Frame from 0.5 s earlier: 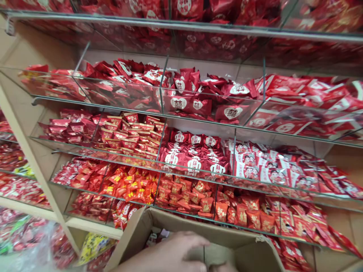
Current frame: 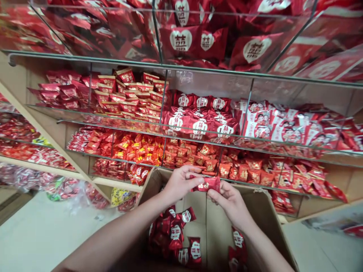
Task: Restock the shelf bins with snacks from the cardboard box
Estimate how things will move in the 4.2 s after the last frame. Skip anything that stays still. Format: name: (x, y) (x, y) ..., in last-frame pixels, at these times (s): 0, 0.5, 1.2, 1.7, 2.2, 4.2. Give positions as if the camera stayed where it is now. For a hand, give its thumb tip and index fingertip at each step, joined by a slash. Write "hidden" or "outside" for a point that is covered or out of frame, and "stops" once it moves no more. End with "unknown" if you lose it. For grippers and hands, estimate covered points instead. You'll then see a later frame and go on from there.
dark red snack packet with white emblem: (205, 184) (210, 183) (208, 190) hidden hidden (218, 106)
left hand: (207, 178)/(202, 171) (211, 189)/(210, 180) (207, 192)/(206, 171) (202, 191)/(205, 178) (200, 202)/(208, 192) (202, 199)/(204, 189)
right hand: (211, 190)/(210, 188) (222, 185)/(215, 181) (217, 193)/(215, 190) (231, 101)/(223, 98) (219, 99)/(218, 100) unknown

